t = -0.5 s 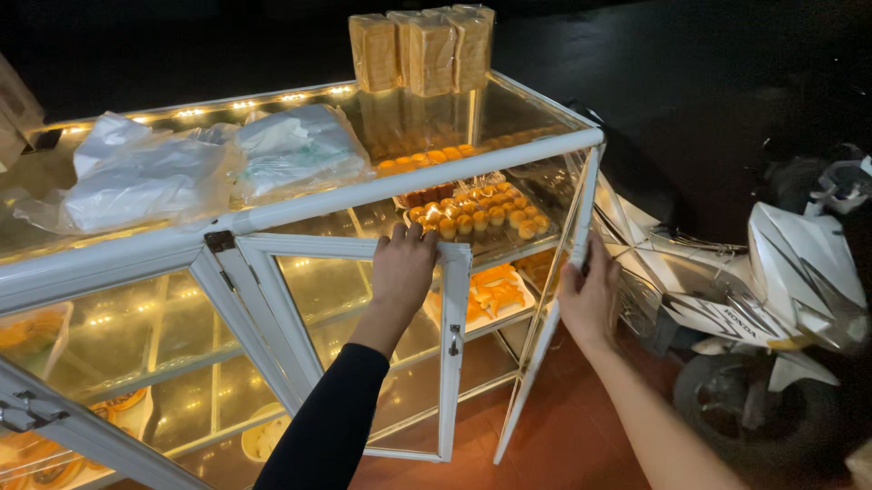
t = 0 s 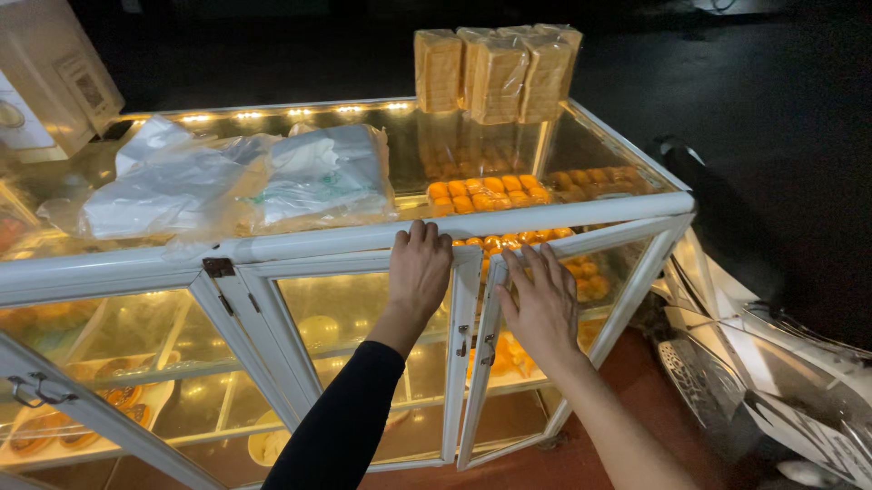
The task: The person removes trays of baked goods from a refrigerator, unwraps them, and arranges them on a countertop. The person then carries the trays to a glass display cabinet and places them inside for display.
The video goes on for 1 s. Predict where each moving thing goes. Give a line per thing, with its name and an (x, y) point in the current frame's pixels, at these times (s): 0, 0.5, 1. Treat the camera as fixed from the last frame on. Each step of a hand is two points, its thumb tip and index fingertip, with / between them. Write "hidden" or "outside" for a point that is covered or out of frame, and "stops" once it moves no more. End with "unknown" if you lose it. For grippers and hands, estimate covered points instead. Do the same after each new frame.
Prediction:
white-framed glass cabinet door: (375, 354) (366, 336) (350, 350)
white-framed glass cabinet door: (556, 340) (547, 314) hidden
left hand: (439, 257)/(437, 245) (438, 244)/(436, 213) (266, 429)/(248, 386)
right hand: (498, 289)/(509, 252) (486, 246)/(505, 212) (273, 355)/(251, 375)

